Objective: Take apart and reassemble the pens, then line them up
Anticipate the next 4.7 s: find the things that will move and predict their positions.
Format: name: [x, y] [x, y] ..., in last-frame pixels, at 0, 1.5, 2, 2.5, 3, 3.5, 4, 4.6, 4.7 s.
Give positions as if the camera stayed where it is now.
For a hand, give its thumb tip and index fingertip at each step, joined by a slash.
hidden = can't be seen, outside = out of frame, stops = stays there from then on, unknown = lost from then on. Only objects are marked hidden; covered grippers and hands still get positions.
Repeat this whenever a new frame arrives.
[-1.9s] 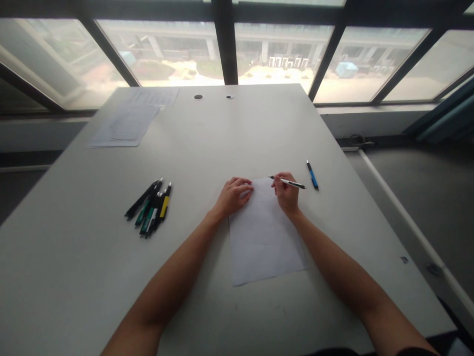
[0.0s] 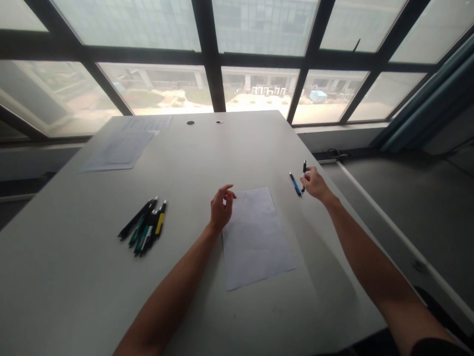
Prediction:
black and white pen: [304, 176] [298, 184] stops
black pen barrel: hidden hidden hidden hidden hidden [184, 206] [246, 198] [253, 196] [253, 197]
left hand: [231, 194]/[232, 187] [229, 195]/[231, 188] [221, 195]/[224, 189] [151, 205]/[147, 206] [146, 202]/[144, 205] [172, 186]/[173, 186] [229, 197]/[227, 196] [238, 201]/[239, 199] [238, 201]/[239, 199]
right hand: [301, 177]/[304, 168] [299, 182]/[299, 181] [279, 196]/[275, 194] [278, 199]/[274, 199] [278, 200]/[275, 199] [274, 200]/[270, 200] [265, 198]/[262, 193] [268, 191]/[267, 192] [268, 191]/[267, 194]

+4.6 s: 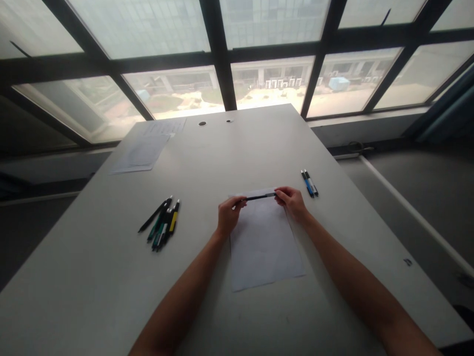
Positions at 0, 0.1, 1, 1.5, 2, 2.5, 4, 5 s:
left hand: [246, 201]/[246, 199] [246, 201]/[247, 199] [247, 201]/[246, 199] [246, 200]/[246, 205] [244, 199]/[244, 205] [242, 197]/[243, 207] [241, 196]/[242, 209] [246, 198]/[245, 194]
right hand: [276, 191]/[276, 192] [276, 192]/[275, 194] [278, 192]/[278, 193] [278, 194]/[278, 194] [279, 192]/[278, 191] [278, 192]/[278, 195] [279, 191]/[279, 201] [280, 189]/[279, 200]

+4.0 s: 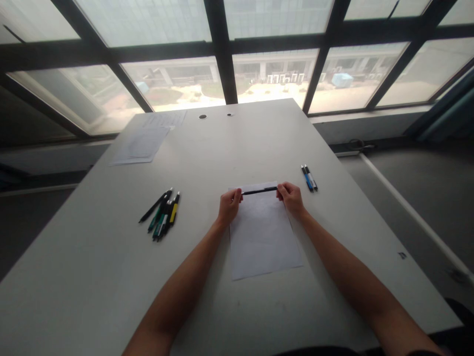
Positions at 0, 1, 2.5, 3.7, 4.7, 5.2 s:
black pen barrel: [261, 191] [263, 189] [264, 189] [270, 186] [280, 178] [275, 185]
thin pen refill: hidden hidden hidden [248, 192] [240, 183] [253, 190]
left hand: [241, 189]/[241, 202] [245, 191]/[245, 188] [247, 194]/[247, 192] [242, 191]/[247, 188] [233, 188]/[234, 191] [244, 193]/[244, 195]
right hand: [278, 184]/[279, 195] [280, 183]/[279, 193] [280, 184]/[278, 190] [285, 181]/[283, 184] [296, 178]/[294, 178] [287, 183]/[284, 182]

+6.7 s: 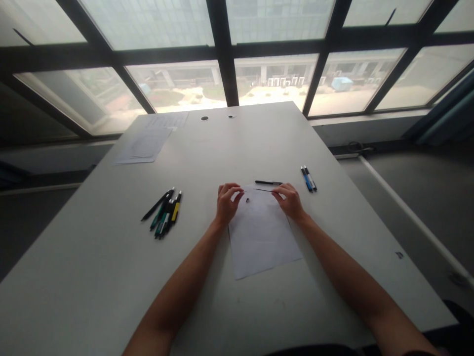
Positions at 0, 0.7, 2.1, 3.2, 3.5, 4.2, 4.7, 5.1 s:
thin pen refill: [258, 190] [258, 194] [258, 190] [259, 197] [259, 197] [251, 188] stops
left hand: [243, 192]/[243, 191] [248, 196]/[247, 194] [248, 196]/[247, 195] [252, 199]/[254, 196] [252, 199]/[253, 199] [244, 192]/[245, 193] stops
right hand: [272, 193]/[271, 194] [269, 195]/[268, 197] [272, 192]/[269, 193] [268, 197]/[266, 198] [267, 197]/[265, 198] [276, 183]/[273, 179] [282, 182]/[280, 182] [284, 186]/[281, 185]

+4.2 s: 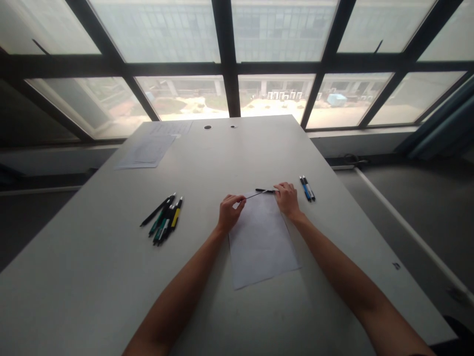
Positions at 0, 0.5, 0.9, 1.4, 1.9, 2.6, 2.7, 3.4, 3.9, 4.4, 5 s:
black pen barrel: [270, 191] [278, 189] [279, 193] [279, 193] [267, 200] [265, 201] stops
right hand: [276, 192]/[273, 188] [283, 191]/[280, 190] [284, 194]/[282, 194] [286, 193]/[283, 193] [276, 199]/[273, 199] [274, 201]/[271, 201] [273, 201]/[271, 202] [272, 203]/[270, 204] stops

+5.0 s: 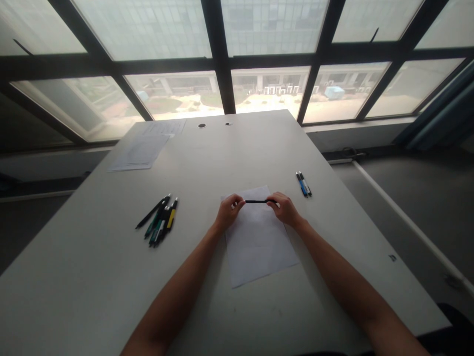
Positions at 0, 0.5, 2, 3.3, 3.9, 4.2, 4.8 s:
black pen barrel: [258, 202] [259, 201] [260, 201] [280, 195] [276, 199] [280, 198] [268, 202]
left hand: [245, 201]/[242, 205] [246, 202]/[243, 204] [247, 203]/[245, 204] [249, 208]/[251, 204] [252, 212]/[255, 207] [252, 212]/[255, 206] [266, 226]/[270, 216]
right hand: [267, 202]/[266, 203] [268, 202]/[266, 202] [268, 201]/[268, 201] [275, 191]/[273, 191] [265, 200]/[269, 204] [269, 197]/[271, 200] [262, 211]/[259, 196]

